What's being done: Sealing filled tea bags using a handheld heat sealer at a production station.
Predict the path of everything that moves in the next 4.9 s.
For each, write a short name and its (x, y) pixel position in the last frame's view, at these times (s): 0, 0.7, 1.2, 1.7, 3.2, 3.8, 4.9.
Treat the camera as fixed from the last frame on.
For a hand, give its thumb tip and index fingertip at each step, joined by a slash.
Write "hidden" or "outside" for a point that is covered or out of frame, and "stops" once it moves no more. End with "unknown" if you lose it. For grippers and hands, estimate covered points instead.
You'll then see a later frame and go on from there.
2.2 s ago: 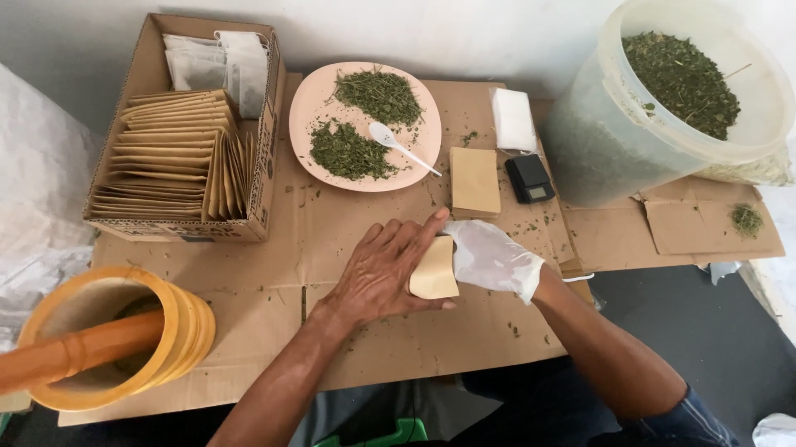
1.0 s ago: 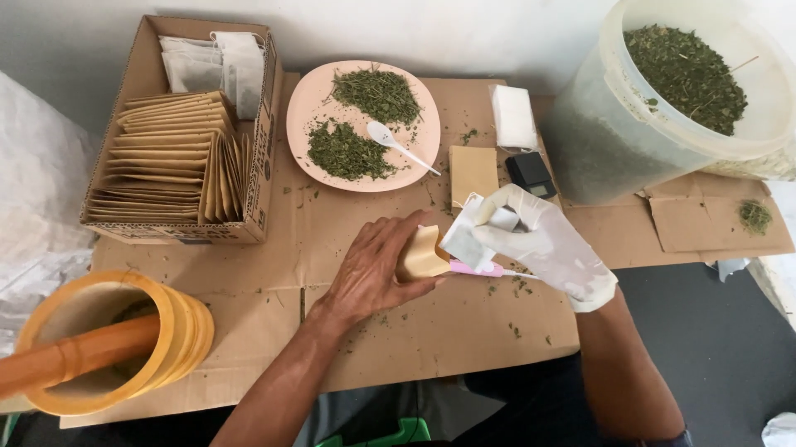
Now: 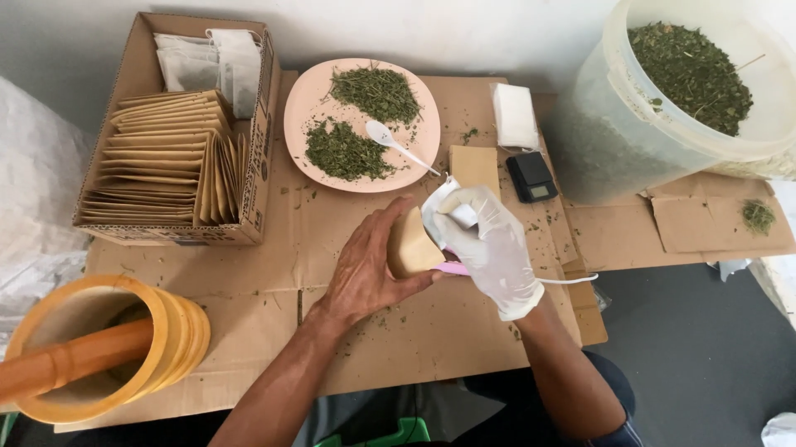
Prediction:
white filled tea bag: (446, 212) (438, 222) (435, 231) hidden hidden hidden hidden
left hand: (436, 284)/(409, 197) (422, 264)/(402, 197) (426, 267)/(414, 203) (428, 264)/(425, 215) (390, 229)/(409, 214) (404, 236)/(417, 220) (389, 244)/(392, 224)
right hand: (418, 233)/(430, 218) (425, 225)/(429, 218) (429, 237)/(428, 223) (404, 270)/(404, 244) (429, 243)/(407, 224) (426, 254)/(405, 237) (453, 223)/(459, 213)

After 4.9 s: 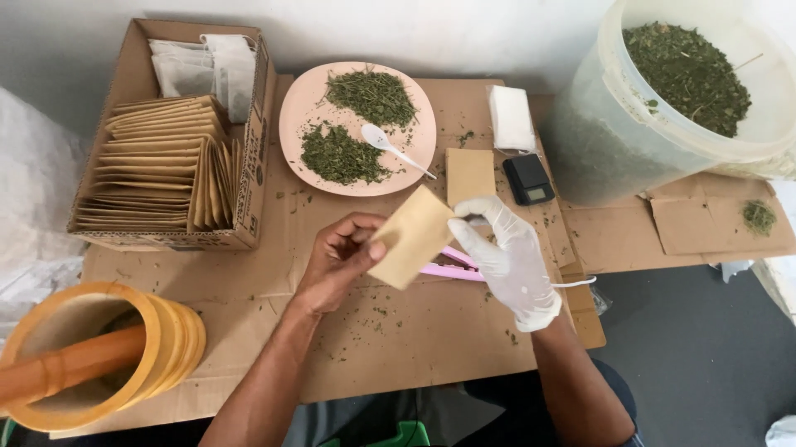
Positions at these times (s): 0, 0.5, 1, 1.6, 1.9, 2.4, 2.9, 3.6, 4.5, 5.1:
brown kraft paper pouch: (410, 237) (401, 271) (401, 279) (400, 285) (399, 281) (400, 293) (396, 278) (390, 281) (387, 278) (389, 295)
left hand: (383, 247)/(386, 226) (404, 258)/(404, 262) (393, 244)/(402, 238) (393, 248)/(396, 236) (387, 244)/(390, 232) (386, 257)/(392, 247) (381, 247)/(383, 234) (392, 263)/(394, 251) (389, 243)/(393, 233) (387, 261)/(393, 252)
right hand: (448, 225)/(453, 215) (422, 253)/(414, 217) (417, 253)/(424, 247) (405, 253)/(402, 249) (407, 248)/(405, 250) (410, 256)/(404, 249) (397, 257)/(401, 256) (393, 266)/(401, 263) (404, 256)/(403, 247) (397, 261)/(391, 245)

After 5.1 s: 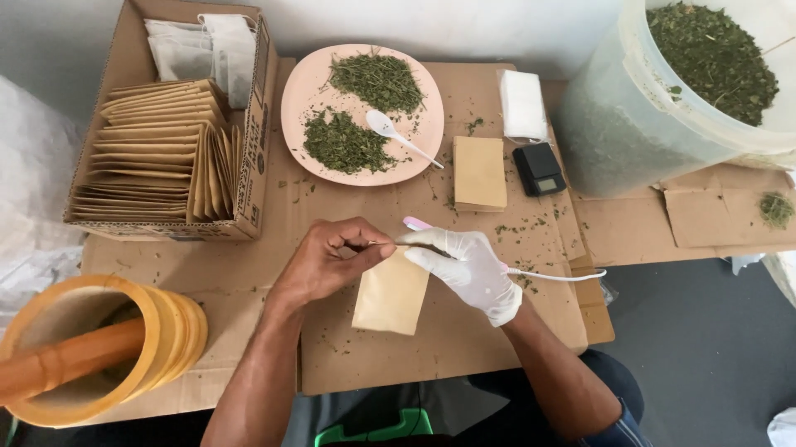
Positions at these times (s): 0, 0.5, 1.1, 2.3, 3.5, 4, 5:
brown kraft paper pouch: (392, 289) (390, 273) (388, 240) (399, 240) (394, 247) (397, 252) (402, 247)
pink handheld heat sealer: (420, 226) (420, 226) (420, 226) (453, 225) (429, 223) (426, 227) (434, 224)
left hand: (389, 254)/(395, 245) (382, 230)/(395, 223) (379, 241)/(387, 213) (387, 242)/(398, 224) (388, 239)/(389, 197) (388, 240)/(391, 205) (379, 238)/(396, 229)
right hand: (400, 254)/(393, 237) (406, 239)/(402, 237) (458, 264)/(467, 223) (444, 249)/(453, 204) (428, 240)/(434, 215) (428, 244)/(428, 221) (437, 242)/(437, 216)

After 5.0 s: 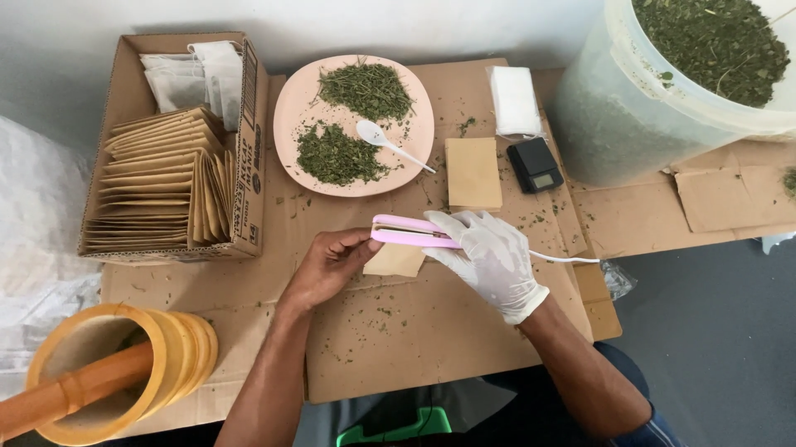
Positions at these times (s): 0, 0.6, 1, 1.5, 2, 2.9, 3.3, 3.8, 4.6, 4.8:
left hand: (374, 247)/(389, 237) (380, 251)/(391, 231) (389, 265)/(388, 215) (389, 247)/(400, 241) (388, 253)/(400, 244) (383, 256)/(394, 243) (384, 255)/(396, 243) (384, 256)/(395, 245) (392, 268)/(389, 216) (390, 256)/(387, 209)

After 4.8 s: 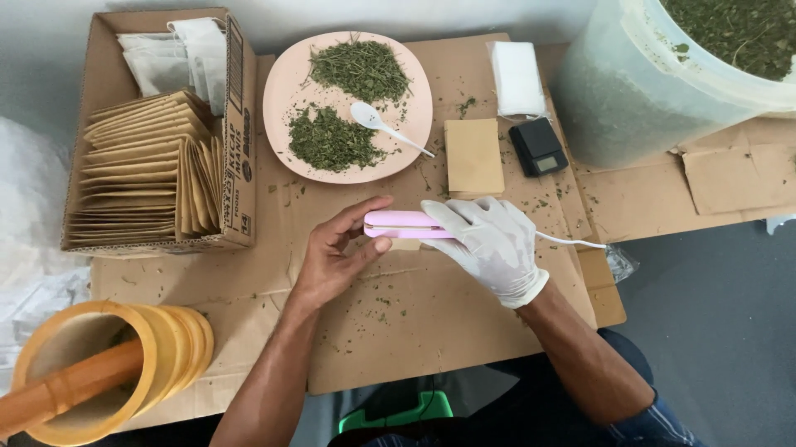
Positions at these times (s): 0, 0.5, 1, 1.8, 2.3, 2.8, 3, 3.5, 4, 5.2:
pink handheld heat sealer: (415, 225) (416, 225) (416, 224) (426, 217) (425, 215) (426, 213) (427, 214) (429, 212) stops
left hand: (389, 246)/(385, 197) (390, 242)/(389, 203) (392, 235)/(393, 203) (376, 222)/(386, 209) (373, 222)/(383, 207) (374, 225)/(386, 212) stops
right hand: (428, 236)/(423, 207) (426, 235)/(423, 207) (425, 236)/(424, 210) (430, 232)/(433, 202) (430, 231)/(437, 202) (429, 229)/(438, 202) (429, 230)/(439, 202) (431, 226)/(438, 199) (435, 227)/(438, 203) (438, 224)/(445, 197)

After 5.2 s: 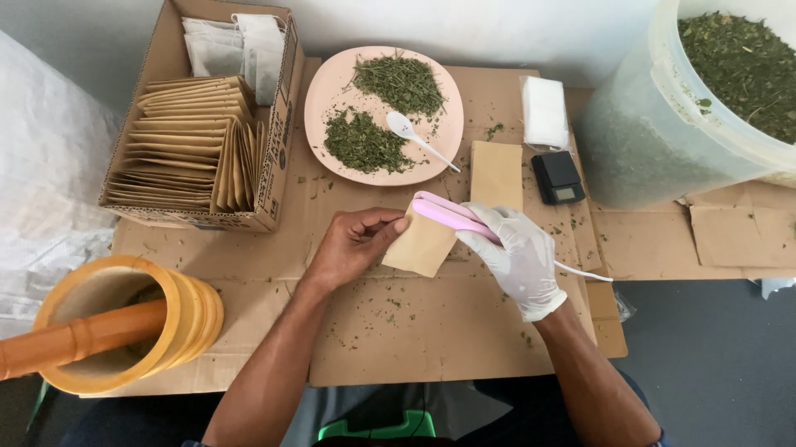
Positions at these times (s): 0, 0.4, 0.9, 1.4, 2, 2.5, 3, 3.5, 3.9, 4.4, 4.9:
brown kraft paper pouch: (420, 242) (421, 241) (421, 240) (422, 239) (420, 238) (398, 209) (384, 196) (388, 195) (391, 194) (408, 199) (442, 225)
pink handheld heat sealer: (456, 216) (457, 217) (456, 217) (457, 217) (456, 219) (517, 194) (463, 239) (450, 247) stops
left hand: (405, 225)/(416, 215) (405, 225)/(416, 216) (403, 225)/(416, 215) (403, 225)/(415, 214) (403, 223)/(416, 214) (364, 204)/(376, 197) (345, 189)/(356, 182) (348, 189)/(359, 181) (351, 187)/(362, 180) (357, 193)/(345, 154) (429, 212)/(439, 200)
right hand: (459, 233)/(468, 208) (461, 231)/(467, 208) (461, 230)/(467, 208) (460, 231)/(467, 209) (457, 236)/(464, 208) (512, 217)/(529, 177) (465, 261)/(476, 224) (458, 246)/(463, 210) (420, 201)/(422, 183) (424, 204)/(430, 196) (447, 211)/(452, 209)

